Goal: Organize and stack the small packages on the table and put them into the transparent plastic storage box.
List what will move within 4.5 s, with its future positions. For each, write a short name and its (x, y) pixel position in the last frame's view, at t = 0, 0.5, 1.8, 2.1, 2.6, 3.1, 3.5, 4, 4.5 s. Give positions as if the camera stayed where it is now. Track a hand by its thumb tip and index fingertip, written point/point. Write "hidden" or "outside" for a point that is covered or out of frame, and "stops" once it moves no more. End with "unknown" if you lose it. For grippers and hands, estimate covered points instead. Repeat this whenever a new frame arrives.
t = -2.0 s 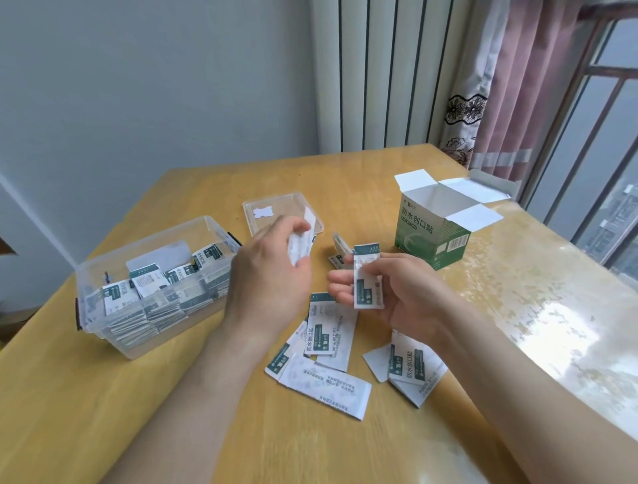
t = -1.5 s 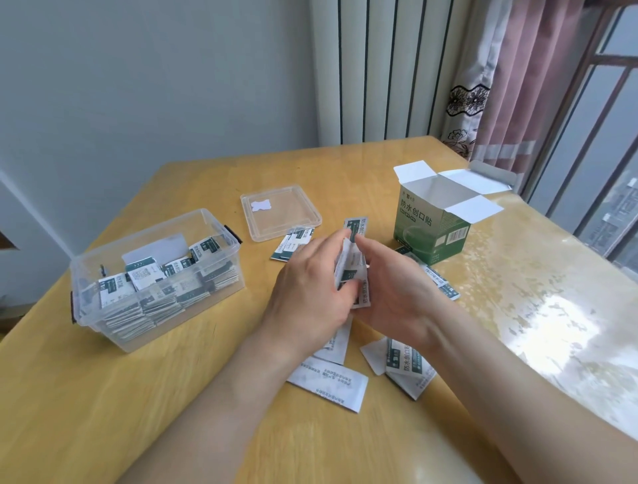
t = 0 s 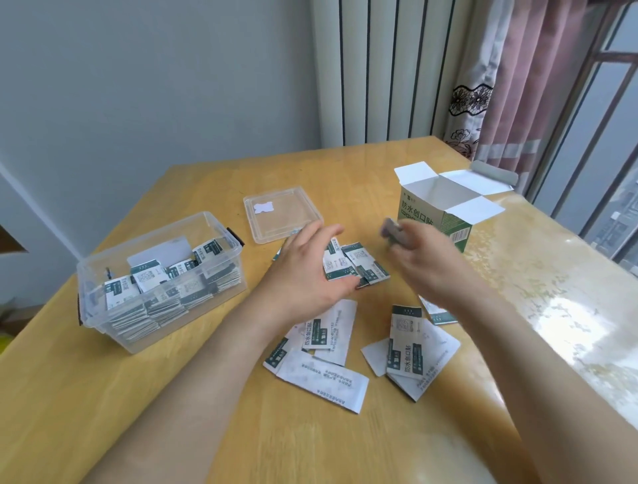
stack of green-and-white bandage packets: (396, 234) (423, 254) (372, 266) (369, 271) (373, 269) (384, 266) (398, 243) (371, 255) (345, 286)
green-and-white bandage packet: (320, 330) (320, 330) (320, 330) (309, 322) (325, 286) (324, 265) (351, 258) (365, 265) hidden
green-and-white bandage packet: (337, 260) (350, 264) (328, 277) (335, 284) stops
left hand: (362, 277)/(345, 220) (369, 278)/(351, 235) (341, 294)/(340, 226) (327, 332)/(334, 278) (355, 302)/(337, 233) (317, 261)/(333, 248) (327, 245)/(345, 239) (368, 270)/(385, 245) (341, 253)/(340, 214)
right hand: (392, 245)/(387, 251) (423, 272)/(437, 266) (353, 244)/(336, 254) (348, 266)/(337, 271) (354, 267)/(345, 276) (351, 243)/(347, 256) (359, 240)/(370, 248) (360, 219)/(336, 243) (323, 302)/(332, 300)

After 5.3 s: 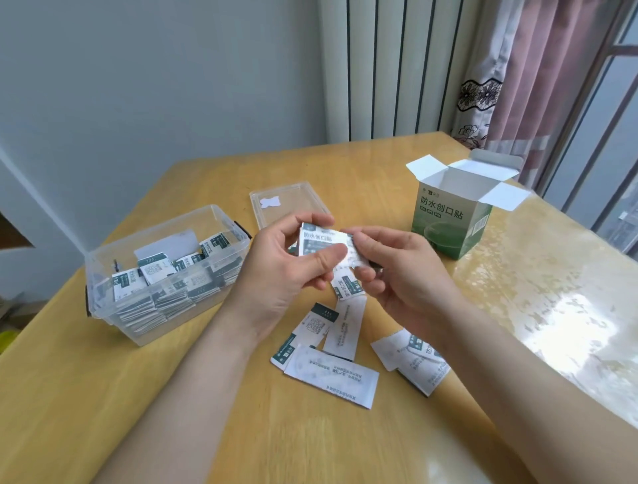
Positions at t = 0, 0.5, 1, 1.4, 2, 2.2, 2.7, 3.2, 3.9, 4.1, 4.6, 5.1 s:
stack of green-and-white bandage packets: (331, 247) (319, 271) (343, 250) (356, 268) (167, 194) (144, 214) (157, 266) (159, 267) (183, 262) (180, 262) (190, 259) (190, 259)
left hand: (351, 253)/(339, 226) (329, 242)/(332, 243) (357, 245)/(330, 195) (382, 297)/(372, 229) (128, 207)/(156, 201) (117, 248)/(151, 248) (122, 269)/(171, 273) (117, 274)/(174, 276) (123, 274)/(173, 272) (119, 276)/(174, 272) (128, 252)/(173, 253) (197, 248)/(231, 264)
right hand: (351, 240)/(337, 240) (317, 268)/(323, 291) (346, 242)/(326, 253) (351, 258)/(329, 264) (192, 217)/(210, 210) (168, 228)/(178, 220) (180, 269)/(194, 249) (181, 270)/(193, 252) (193, 249)/(200, 237) (203, 254)/(202, 243) (201, 220)/(194, 225) (278, 205)/(265, 206)

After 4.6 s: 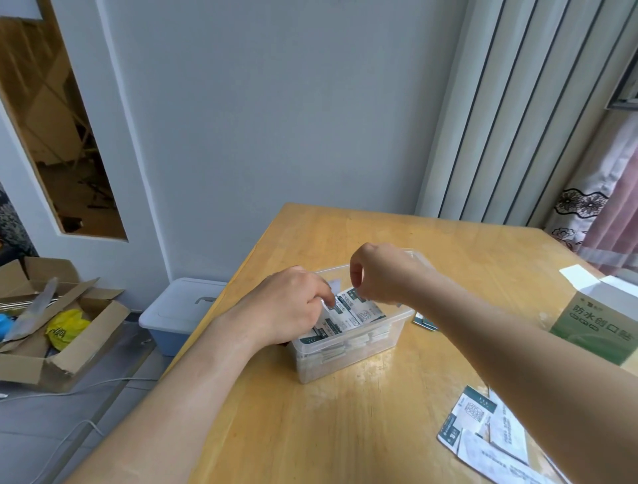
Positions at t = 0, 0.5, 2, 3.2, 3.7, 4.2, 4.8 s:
white bandage packet: (507, 427) (507, 427) (530, 391) hidden hidden hidden hidden
stack of green-and-white bandage packets: hidden hidden hidden (541, 353) (539, 342) (524, 352) (502, 365)
green-and-white bandage packet: (495, 359) (495, 359) (495, 359) (481, 358) (484, 360) (495, 368) (495, 368)
green-and-white bandage packet: (522, 354) (522, 354) (522, 354) (505, 355) (507, 359) hidden hidden
left hand: (308, 292)/(336, 301) (356, 302)/(376, 322) (527, 404)/(529, 404) (502, 362)/(474, 320) (508, 347)/(507, 325) (480, 368)/(510, 346) (474, 362)/(494, 336)
right hand: (366, 277)/(357, 280) (445, 283)/(427, 279) (531, 386)/(503, 373) (544, 342)/(528, 339) (545, 337)/(524, 332) (521, 348)/(519, 334) (494, 346)/(489, 330)

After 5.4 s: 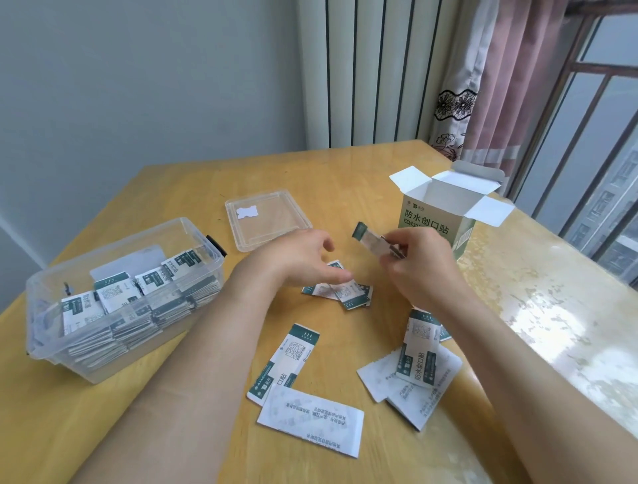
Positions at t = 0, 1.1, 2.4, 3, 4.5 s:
stack of green-and-white bandage packets: (379, 245) (359, 261) (355, 257) (364, 281) (328, 305)
green-and-white bandage packet: (349, 289) (349, 247) hidden hidden hidden
green-and-white bandage packet: (324, 290) (324, 290) (342, 251) hidden hidden
bandage packet with QR code: (284, 363) (284, 363) (284, 363) (284, 363) (329, 302)
left hand: (353, 278)/(338, 249) (358, 233)/(352, 211) (322, 236)/(332, 249) (358, 261)/(355, 254) (290, 261)/(289, 229)
right hand: (390, 251)/(375, 250) (348, 248)/(330, 251) (351, 241)/(349, 265) (332, 288)/(322, 294) (291, 276)/(280, 301)

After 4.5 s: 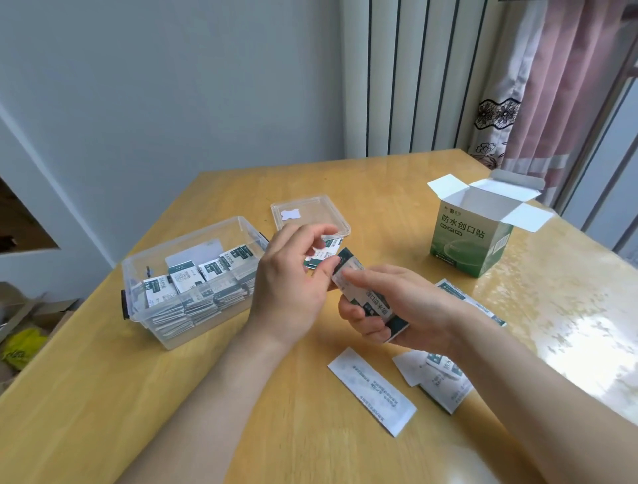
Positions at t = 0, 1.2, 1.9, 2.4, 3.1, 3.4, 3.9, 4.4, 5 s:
stack of green-and-white bandage packets: (368, 295) (352, 287) (341, 283) (318, 263) (203, 250) (200, 267) (198, 268) (211, 274) (216, 269)
left hand: (334, 256)/(335, 228) (334, 268)/(340, 260) (309, 267)/(331, 255) (323, 248)/(323, 250) (186, 271)/(171, 296) (175, 274)/(158, 301) (175, 278)/(155, 298) (174, 275)/(158, 298) (175, 256)/(201, 254)
right hand: (337, 268)/(326, 289) (347, 290)/(331, 296) (332, 303)/(353, 293) (322, 294)/(335, 286) (207, 252)/(216, 249) (212, 264)/(225, 257) (208, 276)/(221, 259) (212, 272)/(224, 254) (229, 215)/(233, 223)

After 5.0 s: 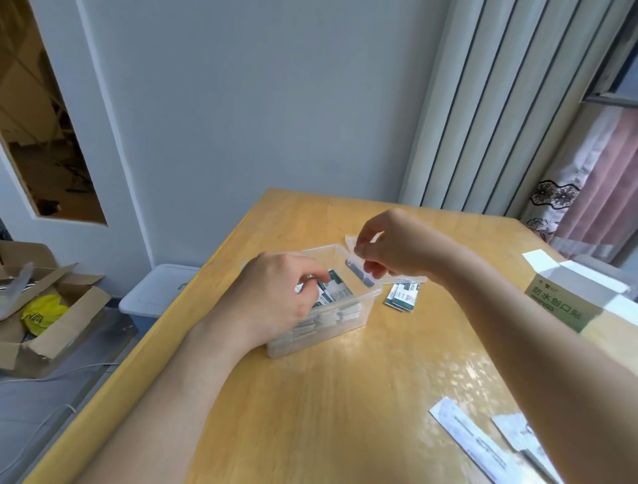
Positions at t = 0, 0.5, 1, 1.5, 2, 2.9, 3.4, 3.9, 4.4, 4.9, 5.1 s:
green-and-white bandage packet: (594, 437) (594, 437) (610, 428) (561, 393) (565, 387) (590, 370) hidden hidden hidden hidden hidden
white bandage packet: (514, 429) (514, 429) (547, 412) hidden hidden hidden hidden hidden hidden hidden hidden
white-backed bandage packet: (541, 462) (541, 462) (541, 462) (541, 462) (541, 462) (541, 462) (541, 462) (555, 448) (552, 399) (530, 395) (529, 400)
bunch of green-and-white bandage packets: hidden (580, 400) (546, 365) (542, 362) (534, 363) (566, 365) (573, 354) (562, 364) (583, 382) (582, 401) (573, 405)
left hand: (313, 275)/(332, 278) (486, 381)/(476, 349) (577, 438)/(529, 385) (500, 360)/(511, 359) (495, 363)/(495, 352) (522, 323)/(531, 307) (570, 418)/(577, 407) (562, 469)/(564, 470) (543, 384)/(556, 385) (520, 363)/(522, 349) (504, 358)/(518, 352)
right hand: (359, 247)/(359, 255) (506, 364)/(506, 334) (526, 375)/(526, 345) (524, 338)/(522, 321) (511, 327)/(493, 323) (544, 315)/(532, 304) (550, 325)/(548, 302) (537, 336)/(532, 319) (532, 350)/(519, 327) (513, 388)/(506, 372) (509, 386)/(505, 375)

